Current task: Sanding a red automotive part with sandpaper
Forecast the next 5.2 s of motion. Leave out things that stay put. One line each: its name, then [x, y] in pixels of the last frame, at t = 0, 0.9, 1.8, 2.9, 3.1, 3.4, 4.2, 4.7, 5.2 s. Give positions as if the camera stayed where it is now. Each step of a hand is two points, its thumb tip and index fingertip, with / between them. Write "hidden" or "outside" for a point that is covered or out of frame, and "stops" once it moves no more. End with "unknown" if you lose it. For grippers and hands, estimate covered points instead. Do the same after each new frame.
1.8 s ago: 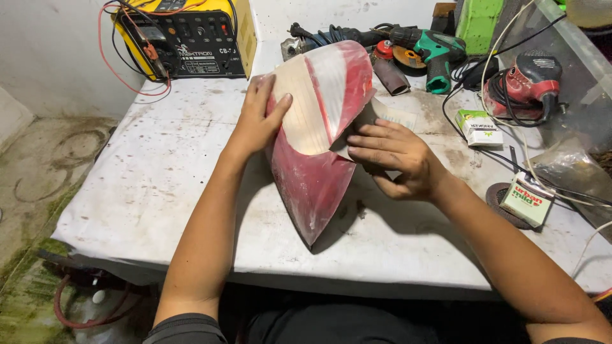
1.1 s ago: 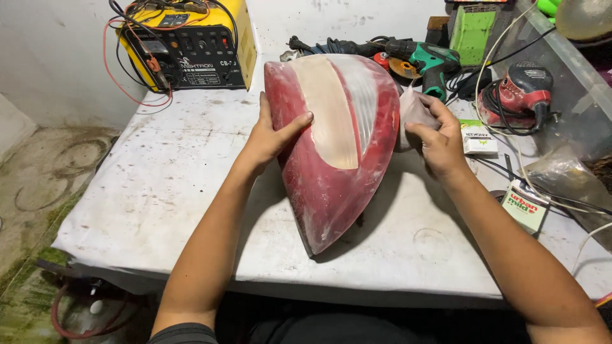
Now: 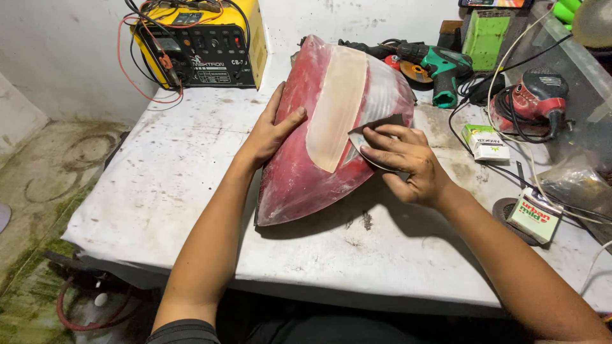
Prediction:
red car tail light: [330, 129] [355, 131] stops
sandpaper sheet: [377, 140] [369, 138] [330, 199] [373, 143] [353, 172] [379, 138] [370, 146] [374, 144] [340, 188]
left hand: [310, 110]/[287, 80] [333, 126]/[316, 88] [327, 115]/[315, 89] [327, 117]/[316, 92] [327, 115]/[317, 92] [328, 118]/[316, 94] [319, 119]/[315, 94] [318, 117]/[315, 93] [314, 115]/[317, 96]
right hand: [383, 169]/[364, 150] [357, 202]/[348, 148] [319, 274]/[298, 224] [354, 200]/[348, 151] [330, 241]/[318, 186] [357, 193]/[351, 148] [352, 196]/[347, 157] [347, 204]/[344, 154] [325, 253]/[309, 204]

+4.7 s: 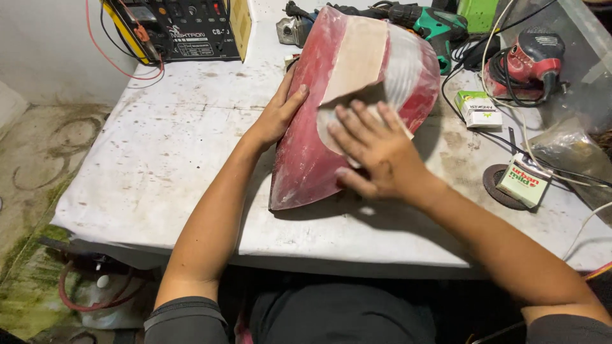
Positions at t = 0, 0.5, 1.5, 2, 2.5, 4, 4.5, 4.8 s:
sandpaper sheet: [361, 111] [328, 158] [330, 131] [342, 111] [322, 143] [341, 136] [364, 117] [344, 135]
left hand: [305, 86]/[301, 61] [300, 84]/[303, 64] [293, 112]/[294, 86] stops
right hand: [336, 175]/[331, 123] [315, 223]/[297, 175] [323, 191]/[308, 147] [325, 172]/[317, 128] [296, 215]/[287, 166] [302, 208]/[309, 136] [314, 191]/[333, 111] [307, 223]/[307, 138]

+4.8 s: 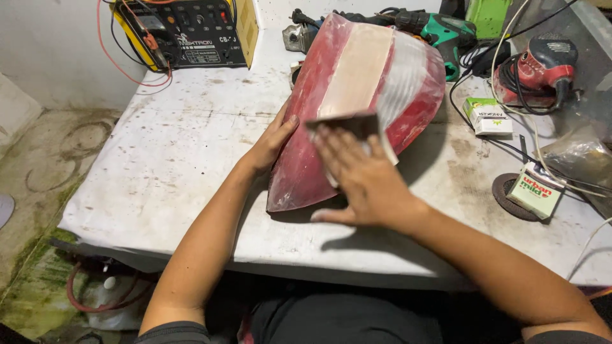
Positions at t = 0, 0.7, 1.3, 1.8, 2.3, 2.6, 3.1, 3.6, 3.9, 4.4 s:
sandpaper sheet: [349, 141] [317, 182] [336, 151] [373, 107] [382, 114] [342, 147] [360, 121] [360, 110] [329, 153] [339, 142]
right hand: [310, 231]/[311, 145] [301, 273]/[284, 195] [305, 230]/[299, 158] [331, 172]/[337, 108] [332, 174]/[345, 108] [312, 216]/[305, 151] [326, 186]/[325, 124] [329, 175]/[326, 117] [306, 224]/[295, 164] [315, 209]/[307, 151]

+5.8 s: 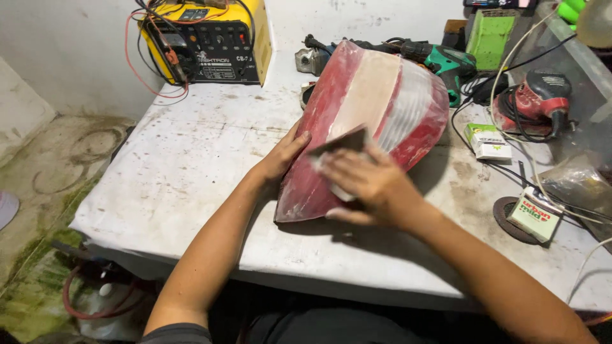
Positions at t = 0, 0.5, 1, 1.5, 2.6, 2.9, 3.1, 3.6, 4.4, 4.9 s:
sandpaper sheet: [348, 157] [354, 153] [360, 148] [357, 156] [357, 154] [347, 168] [348, 166] [329, 189] [355, 144] [326, 169]
right hand: [326, 216]/[318, 171] [346, 198]/[337, 175] [356, 185]/[348, 174] [359, 189]/[351, 183] [353, 193]/[345, 183] [351, 203]/[342, 197] [349, 206]/[341, 197] [331, 224]/[325, 217] [352, 183]/[346, 173] [327, 206]/[319, 196]

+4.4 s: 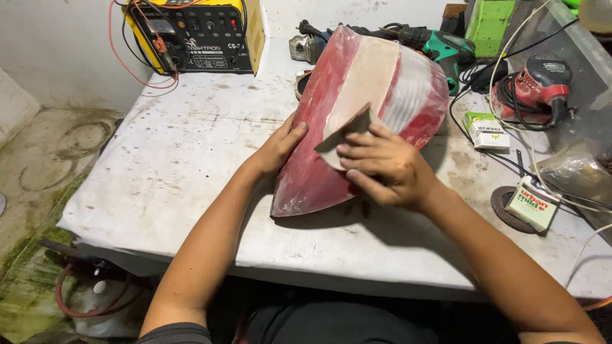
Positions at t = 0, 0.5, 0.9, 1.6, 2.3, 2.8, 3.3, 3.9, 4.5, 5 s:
sandpaper sheet: [352, 138] [323, 164] [300, 189] [343, 132] [306, 199] [313, 181] [330, 137] [299, 196] [372, 133] [382, 127]
right hand: [349, 178]/[343, 167] [324, 202]/[315, 192] [298, 220]/[287, 204] [337, 176]/[323, 153] [308, 239]/[292, 225] [313, 222]/[297, 205] [320, 185]/[309, 158] [297, 231]/[284, 214] [343, 165]/[336, 138] [350, 157]/[346, 132]

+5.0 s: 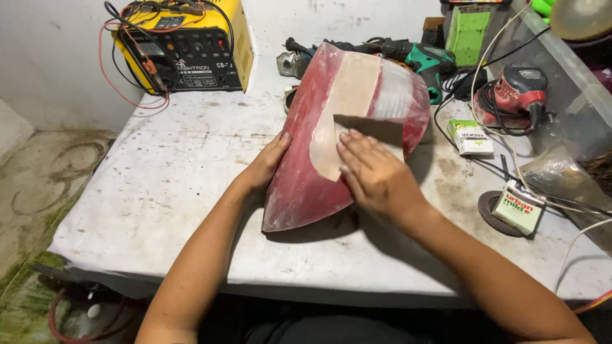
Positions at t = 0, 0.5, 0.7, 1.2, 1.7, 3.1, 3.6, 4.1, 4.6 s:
sandpaper sheet: [370, 140] [361, 157] [345, 168] [388, 133] [396, 127] [434, 96] [403, 110] [325, 187] [325, 185]
right hand: [340, 170]/[336, 146] [327, 184]/[326, 161] [316, 194]/[315, 175] [357, 152]/[354, 133] [358, 145]/[360, 126] [446, 117]/[433, 96] [385, 135]/[376, 119] [315, 227]/[297, 210] [317, 222]/[303, 207]

